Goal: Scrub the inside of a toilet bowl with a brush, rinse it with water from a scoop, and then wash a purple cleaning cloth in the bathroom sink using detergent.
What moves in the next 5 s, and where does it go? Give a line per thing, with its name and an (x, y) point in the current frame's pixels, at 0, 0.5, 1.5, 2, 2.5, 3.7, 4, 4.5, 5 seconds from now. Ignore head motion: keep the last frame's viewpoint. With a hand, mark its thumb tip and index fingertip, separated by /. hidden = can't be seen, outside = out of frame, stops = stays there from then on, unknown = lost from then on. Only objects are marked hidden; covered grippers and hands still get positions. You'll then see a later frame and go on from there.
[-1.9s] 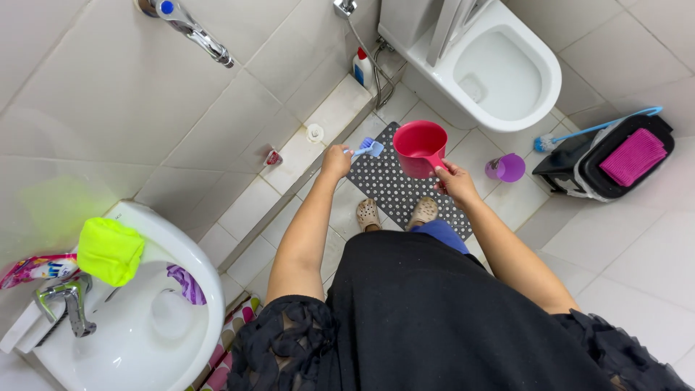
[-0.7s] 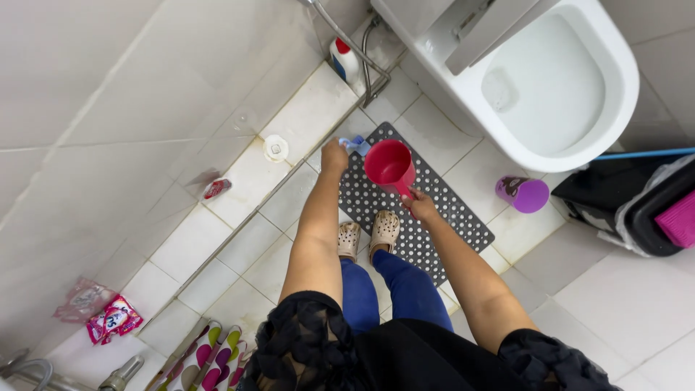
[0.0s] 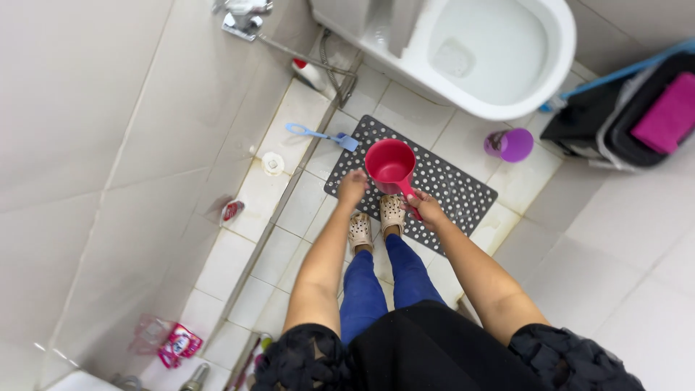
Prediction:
red plastic water scoop: (390, 165) (510, 194) (571, 127) (562, 135) (618, 166) outside outside outside outside
purple plastic mug: (510, 144) (510, 144) (510, 144) (525, 160) (564, 182) hidden hidden hidden hidden
left hand: (365, 174)/(365, 172) (478, 211)/(478, 220) (504, 151)/(498, 151) (503, 159)/(501, 157) (538, 186)/(531, 179) outside outside outside outside
right hand: (408, 194)/(407, 188) (486, 221)/(479, 216) (525, 180)/(524, 175) (511, 178)/(512, 175) (538, 195)/(536, 192) (476, 301)/(458, 279) outside outside outside

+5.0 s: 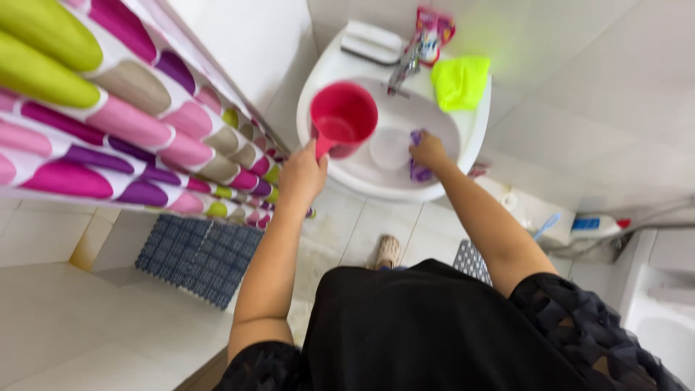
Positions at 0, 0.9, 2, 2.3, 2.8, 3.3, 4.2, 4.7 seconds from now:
red plastic water scoop: (343, 117) (340, 44) (372, 61) stops
clear plastic container: (389, 149) (420, 116) (406, 87) (423, 69) (478, 48) (475, 39) stops
pink detergent packet: (431, 36) (431, 36) (431, 36) (431, 36) (431, 36) (431, 36) (435, 34) (380, 56)
purple striped cloth: (419, 157) (418, 142) stops
chrome sink faucet lever: (412, 54) (412, 54) (412, 54) (412, 54) (412, 54) (411, 48) (412, 37) (412, 37)
left hand: (327, 154)/(316, 142) (337, 117)/(344, 109) (401, 117)/(411, 114) (411, 109)/(420, 111) (393, 121)/(397, 123) (389, 110)/(391, 108) (407, 113)/(406, 113) (371, 77)/(383, 75)
right hand: (412, 141)/(420, 127) (454, 123)/(453, 119) (410, 124)/(402, 107) (419, 114)/(415, 98) (457, 93)/(453, 75) (409, 55)/(415, 45) (452, 36)/(454, 30) (402, 45)/(411, 34)

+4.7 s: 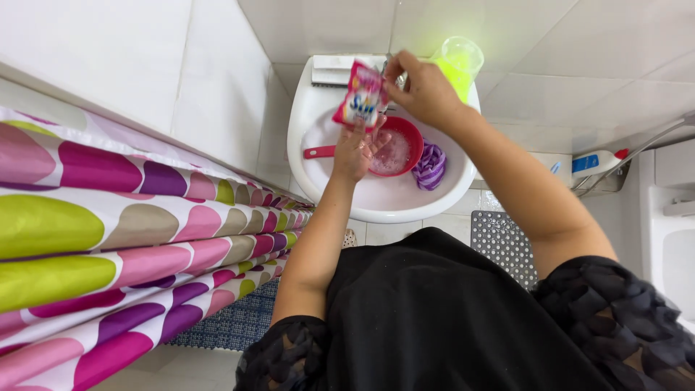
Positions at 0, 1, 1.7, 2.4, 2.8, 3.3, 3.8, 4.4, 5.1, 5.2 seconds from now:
pink detergent packet: (362, 96) (384, 128) (389, 130) (393, 131) (395, 132) (396, 134) (371, 126) (381, 137) (394, 145) (402, 143)
left hand: (359, 119)/(367, 110) (376, 131)/(369, 123) (380, 135)/(374, 125) (385, 137)/(379, 127) (391, 138)/(385, 128) (393, 138)/(386, 129) (365, 131)/(361, 127) (372, 146)/(375, 139) (383, 158)/(362, 143) (388, 161)/(371, 138)
right hand: (387, 87)/(393, 74) (399, 133)/(396, 123) (405, 133)/(405, 125) (406, 137)/(405, 128) (400, 148)/(394, 136) (395, 149)/(396, 140) (405, 142)/(403, 134) (409, 143)/(405, 138) (411, 146)/(409, 144) (411, 149)/(410, 148)

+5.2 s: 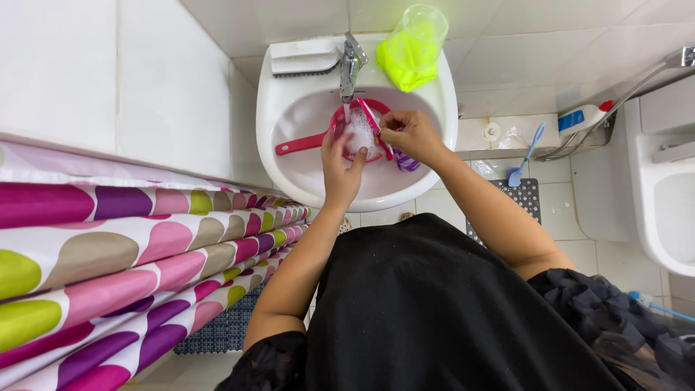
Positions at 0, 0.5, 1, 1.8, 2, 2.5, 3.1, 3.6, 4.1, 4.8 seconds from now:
pink detergent packet: (375, 128) (377, 9) (357, 23) stops
purple striped cloth: (405, 160) (405, 160) (405, 160) (405, 160) (405, 160) (405, 160) (405, 160) (402, 139) (402, 131) (363, 131)
left hand: (362, 149)/(341, 127) (363, 123)/(358, 110) (346, 124)/(350, 118) (338, 149)/(325, 161) (345, 151)/(334, 163) (343, 153)/(326, 166) (337, 141)/(336, 133) (385, 150)/(385, 145) (333, 139)/(329, 142) (356, 155)/(358, 150)
right hand: (384, 134)/(383, 132) (395, 5)/outside (367, 50)/(369, 43) (369, 142)/(369, 144) (361, 153)/(364, 145) (350, 150)/(352, 141) (371, 142)/(362, 133) (402, 165)/(408, 150) (386, 129)/(397, 118) (363, 152)/(365, 148)

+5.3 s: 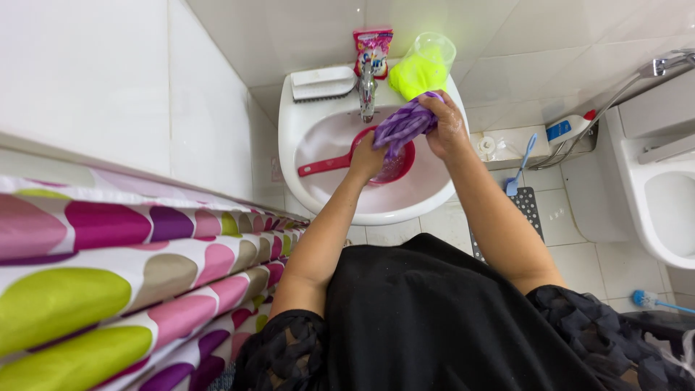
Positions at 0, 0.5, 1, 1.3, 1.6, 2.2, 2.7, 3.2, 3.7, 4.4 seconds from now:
purple striped cloth: (405, 124) (382, 140) (389, 150) (403, 141) (395, 134) (378, 164) (381, 155) (395, 138) (379, 176) (389, 124)
left hand: (389, 142)/(385, 133) (386, 130)/(381, 131) (387, 134)/(381, 137) (384, 140)/(385, 134) (370, 122)/(370, 118) (371, 157)/(369, 155) (385, 144)/(384, 130) (375, 126)/(375, 124) (372, 152)/(372, 151) (388, 132)/(390, 123)
right hand: (414, 105)/(414, 102) (400, 122)/(387, 128) (387, 124)/(383, 131) (396, 115)/(397, 113) (401, 136)/(407, 115) (375, 166)/(372, 160) (383, 141)/(380, 136) (410, 107)/(413, 120) (378, 168)/(376, 165) (397, 91)/(393, 101)

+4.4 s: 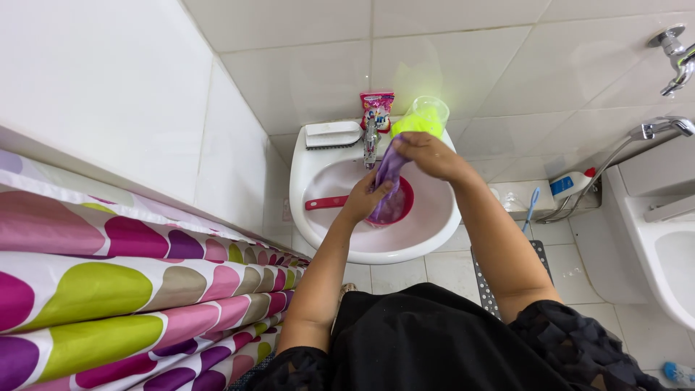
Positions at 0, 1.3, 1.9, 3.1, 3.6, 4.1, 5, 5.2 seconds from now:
purple striped cloth: (388, 174) (394, 173) (379, 184) hidden (385, 179) (413, 150) (492, 148) (504, 159)
left hand: (388, 181)/(391, 173) (376, 181)/(377, 172) (371, 171)/(369, 169) (387, 191)/(392, 193) (383, 166)/(386, 175) (395, 137)/(395, 135) (453, 173)/(460, 157) (438, 218)/(439, 203)
right hand: (395, 146)/(393, 154) (414, 148)/(410, 151) (395, 171)/(384, 176) (364, 218)/(362, 212) (402, 169)/(393, 167) (442, 144)/(439, 144) (519, 75)/(523, 72) (560, 77)/(562, 74)

